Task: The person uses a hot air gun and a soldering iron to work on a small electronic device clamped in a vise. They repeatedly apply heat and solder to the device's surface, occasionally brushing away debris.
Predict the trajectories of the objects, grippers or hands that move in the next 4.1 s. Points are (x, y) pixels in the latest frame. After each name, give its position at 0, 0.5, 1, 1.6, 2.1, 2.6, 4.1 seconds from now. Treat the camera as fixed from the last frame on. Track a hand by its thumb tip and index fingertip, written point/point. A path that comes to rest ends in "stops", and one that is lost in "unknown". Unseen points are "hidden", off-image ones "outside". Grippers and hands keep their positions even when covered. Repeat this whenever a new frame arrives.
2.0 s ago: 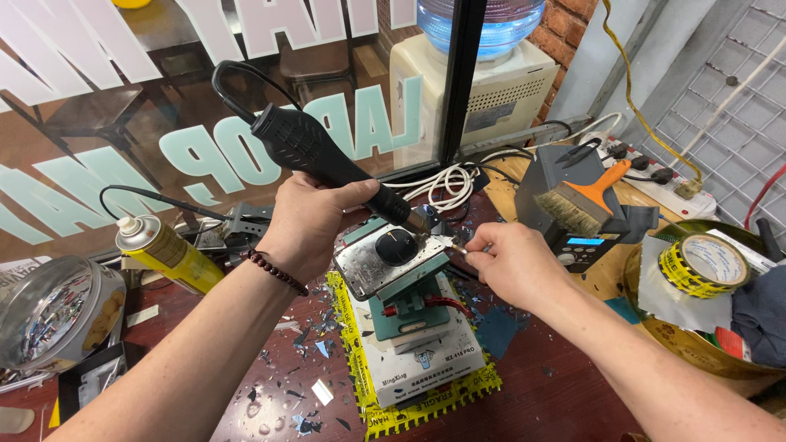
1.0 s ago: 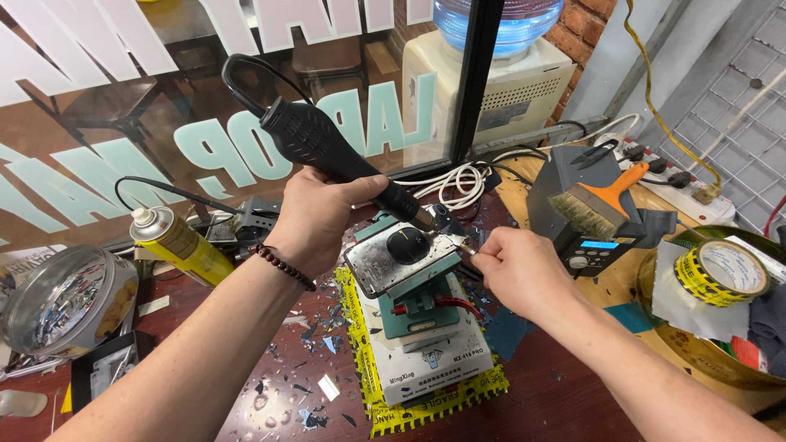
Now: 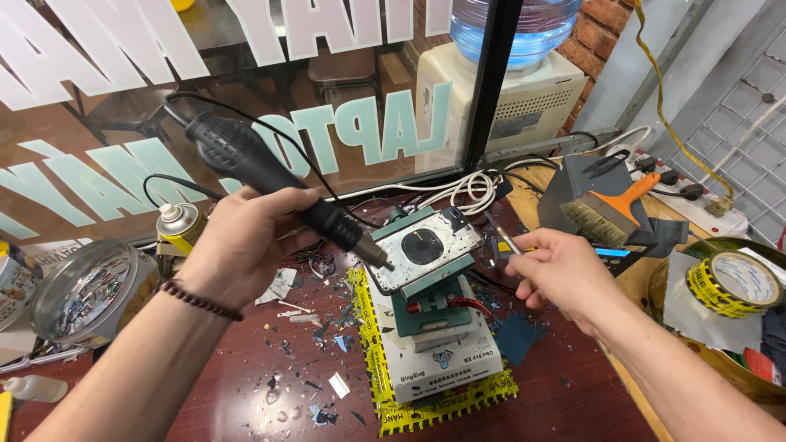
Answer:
black hot air gun: (273, 183) (252, 243) (258, 252) (272, 182) (347, 161) stops
thin metal hand tool: (510, 243) (488, 258) (480, 255) (473, 254) (478, 255) (475, 252) (481, 255)
left hand: (305, 196)/(300, 192) (272, 260)/(266, 250) (277, 271)/(273, 258) (295, 197)/(292, 188) (379, 174)/(369, 168) stops
right hand: (515, 259)/(511, 249) (499, 276)/(491, 258) (493, 269)/(485, 260) (481, 267)/(476, 254) (484, 264)/(480, 257) (483, 266)/(481, 258) (492, 267)/(490, 261)

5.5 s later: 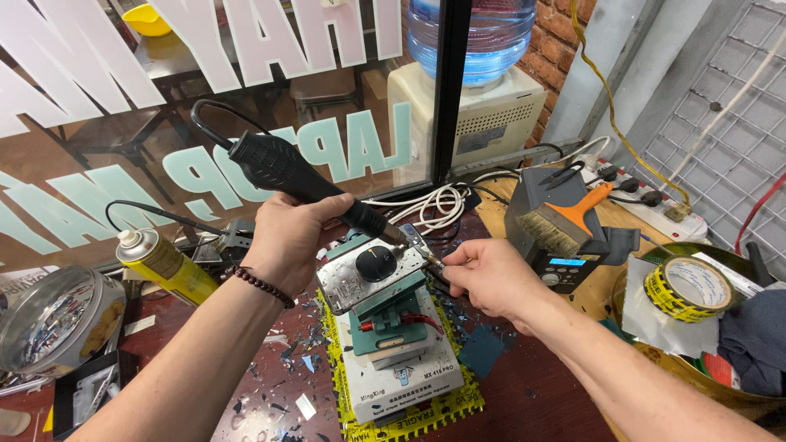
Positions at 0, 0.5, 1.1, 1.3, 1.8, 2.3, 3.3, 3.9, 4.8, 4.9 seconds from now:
black hot air gun: (309, 184) (294, 186) (305, 186) (308, 185) (310, 185) (256, 203) (301, 219) (316, 174) (308, 177) (307, 177)
left hand: (345, 199)/(333, 193) (331, 199)/(319, 194) (342, 201)/(329, 195) (344, 199)/(331, 193) (344, 198)/(332, 192) (285, 213)/(278, 206) (323, 226)/(321, 224) (349, 187)/(337, 180) (341, 187)/(332, 184) (340, 189)/(332, 186)

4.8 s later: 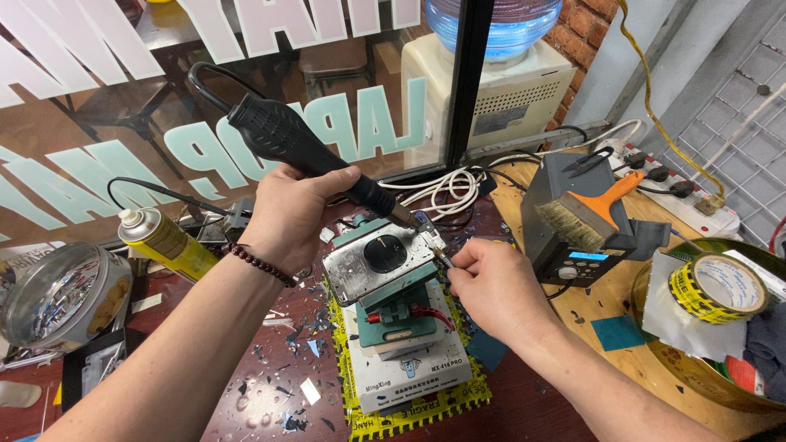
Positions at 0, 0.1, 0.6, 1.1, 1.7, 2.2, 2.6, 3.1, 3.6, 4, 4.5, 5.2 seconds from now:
black hot air gun: (316, 157) (315, 158) (314, 157) (313, 158) (309, 156) (320, 157) (321, 157) (302, 153) (306, 156) (305, 157) (293, 147) (303, 162)
left hand: (350, 169)/(341, 166) (350, 171)/(341, 168) (350, 170)/(341, 166) (348, 170)/(340, 167) (343, 165)/(337, 161) (350, 168)/(339, 162) (350, 170)/(341, 163) (337, 164)/(329, 160) (340, 168)/(333, 164) (341, 171)/(334, 167) (331, 157)/(321, 151) (338, 173)/(331, 169)

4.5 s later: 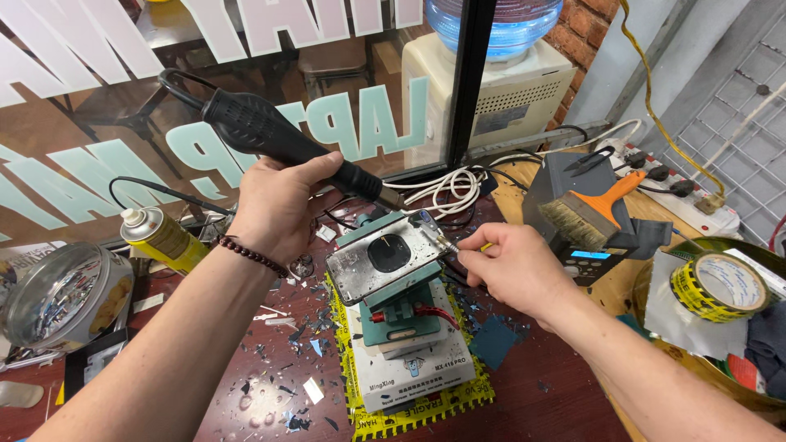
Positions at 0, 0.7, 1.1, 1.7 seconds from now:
black hot air gun: (296, 146) (305, 162) (308, 162) (219, 209)
left hand: (334, 156)/(324, 150) (341, 172)/(334, 168) (341, 172)/(329, 171) (240, 219)/(235, 214)
right hand: (461, 258)/(460, 257) (458, 263)/(457, 264) (458, 258)/(458, 256) (466, 239)/(471, 246)

